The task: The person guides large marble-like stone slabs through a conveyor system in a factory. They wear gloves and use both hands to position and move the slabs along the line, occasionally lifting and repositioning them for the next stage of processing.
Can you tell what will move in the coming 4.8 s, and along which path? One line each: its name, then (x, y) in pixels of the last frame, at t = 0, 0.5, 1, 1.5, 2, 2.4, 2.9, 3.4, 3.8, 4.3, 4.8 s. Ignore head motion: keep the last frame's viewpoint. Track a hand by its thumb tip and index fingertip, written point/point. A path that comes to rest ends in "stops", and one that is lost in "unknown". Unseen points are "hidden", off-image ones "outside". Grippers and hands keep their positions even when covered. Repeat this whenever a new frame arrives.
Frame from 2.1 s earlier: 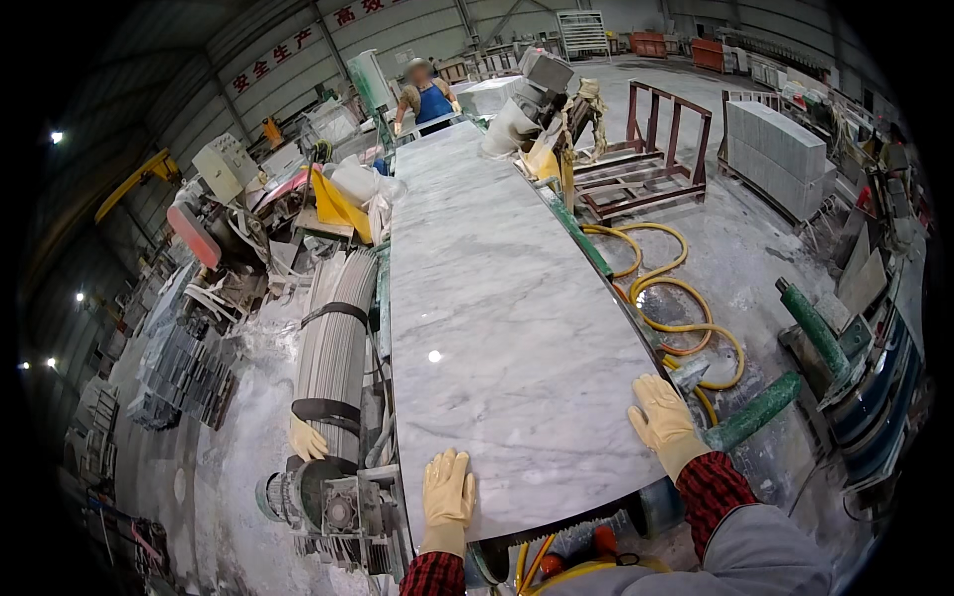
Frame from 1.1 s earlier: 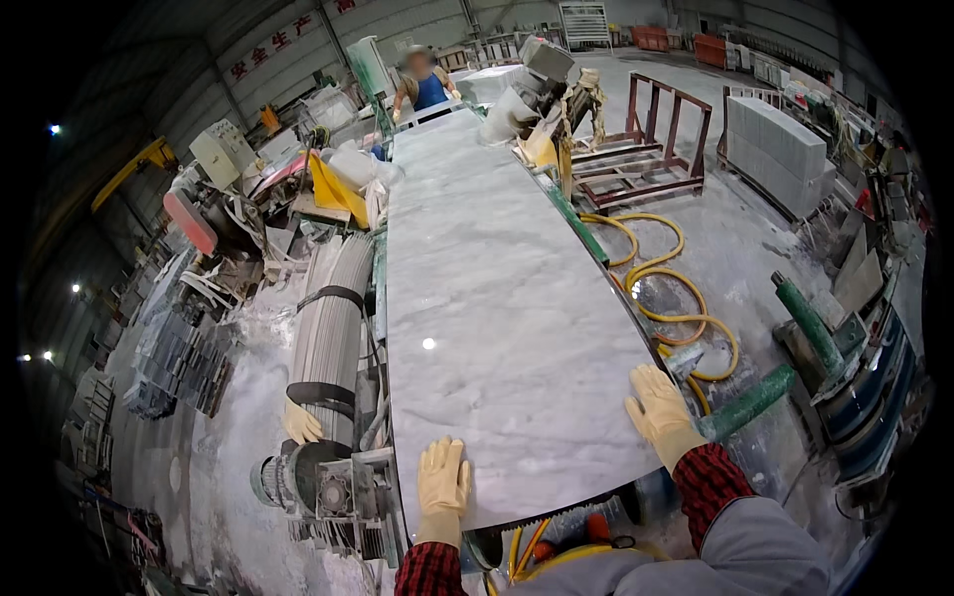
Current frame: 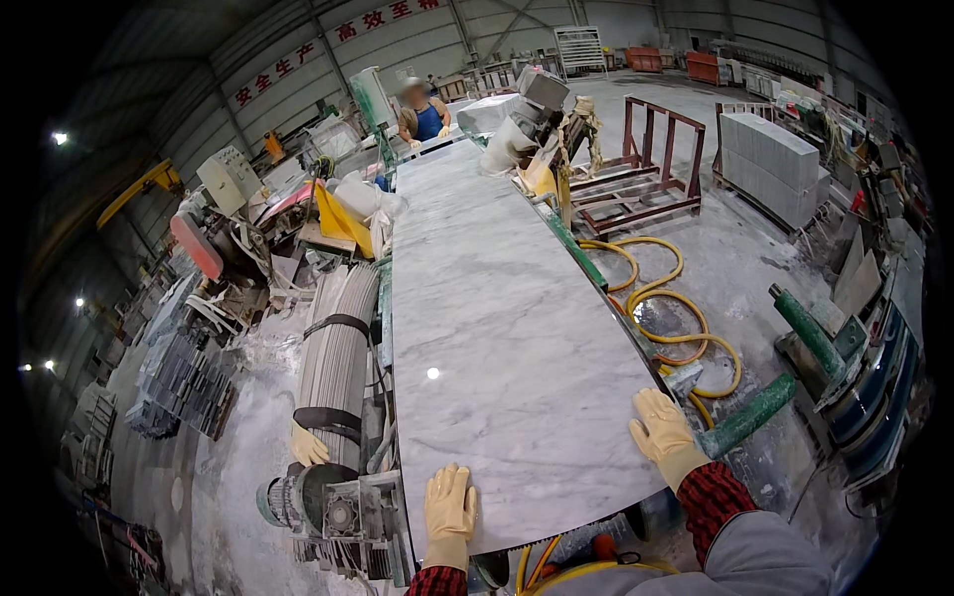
left hand: (473, 491)/(465, 471) (474, 493)/(466, 473) (474, 495)/(465, 477) (473, 498)/(459, 474) (466, 465)/(449, 443) unknown
right hand: (635, 424)/(639, 398) (637, 426)/(641, 400) (637, 428)/(642, 402) (637, 431)/(642, 406) (633, 417)/(636, 392) (634, 417)/(636, 392) (635, 419)/(638, 394) (636, 421)/(639, 396) (637, 423)/(639, 398) (638, 425)/(641, 400) (666, 466)/(674, 439)

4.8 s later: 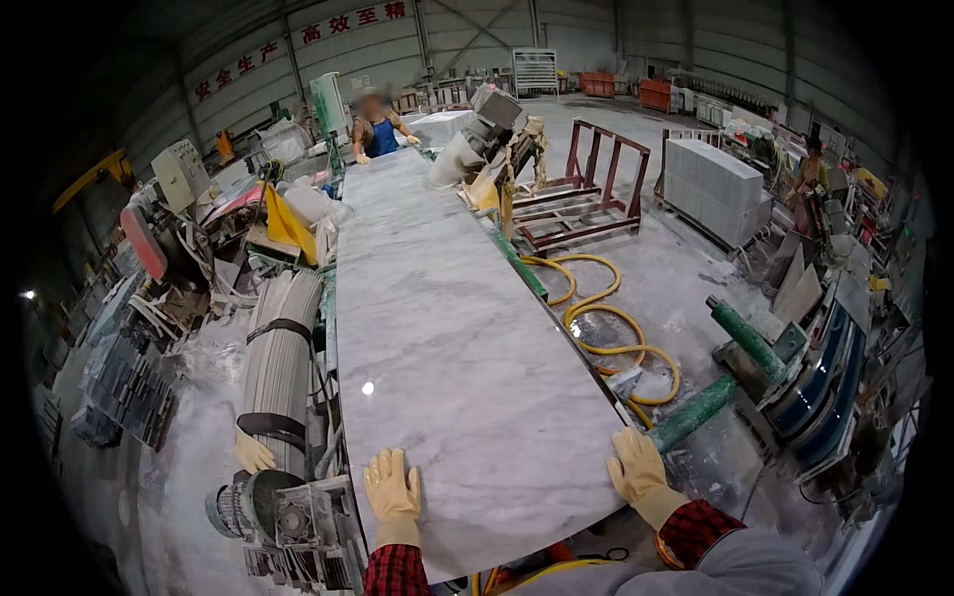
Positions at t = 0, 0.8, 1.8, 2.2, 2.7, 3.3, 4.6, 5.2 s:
white-grey marble slab: (504, 489) (502, 497) (506, 500) (512, 498) (600, 480) (799, 386) (839, 389) (850, 365)
left hand: (414, 472)/(396, 453) (419, 472)/(400, 453) (433, 464)/(419, 456) (444, 462)/(418, 463) (479, 481)/(444, 480) (707, 417)/(698, 433) (757, 415)/(747, 428) (764, 414)/(754, 424)
right hand: (612, 463)/(618, 437) (633, 516)/(640, 504) (575, 526)/(583, 537) (575, 525)/(570, 537) (632, 496)/(628, 489) (825, 387)/(817, 385) (796, 500)/(786, 511) (803, 478)/(798, 489)

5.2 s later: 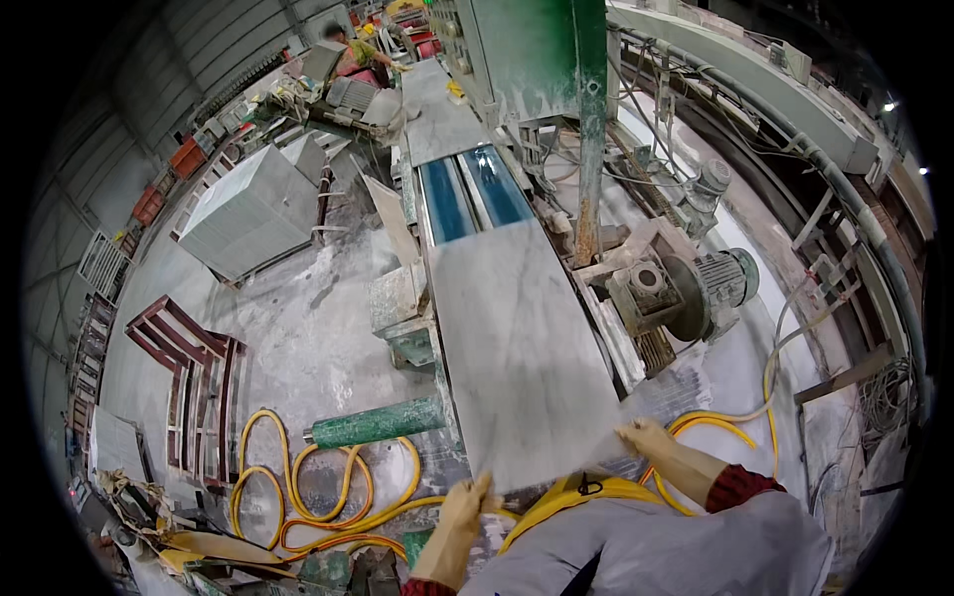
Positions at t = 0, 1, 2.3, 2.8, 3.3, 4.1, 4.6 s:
white-grey marble slab: (517, 346) (483, 241) (462, 186) (469, 196) (456, 206) hidden hidden
left hand: (487, 475)/(492, 484) (458, 381)/(475, 387) (461, 294)/(467, 295) (500, 311)/(512, 319) (455, 553)/(476, 557) outside outside
right hand: (615, 429)/(623, 439) (577, 344)/(567, 363) (546, 263)/(542, 271) (548, 264)/(544, 282) (469, 384)/(480, 405) (453, 511)/(466, 512) outside

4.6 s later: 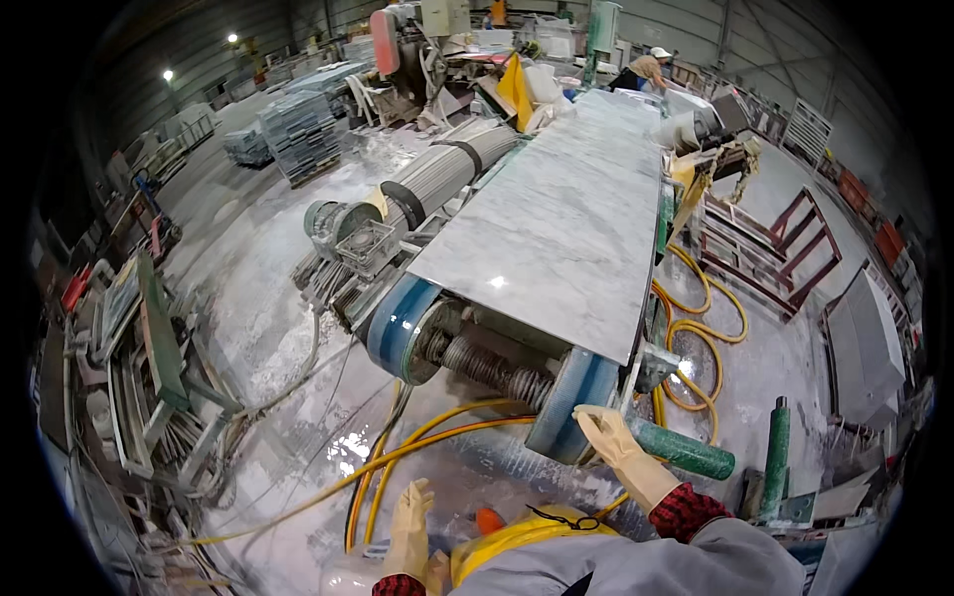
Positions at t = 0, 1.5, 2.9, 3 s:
left hand: (413, 487)/(423, 482) (462, 282)/(460, 259) (454, 279)/(455, 260) (454, 279)/(455, 261)
right hand: (581, 416)/(577, 413) (597, 336)/(614, 318) stops

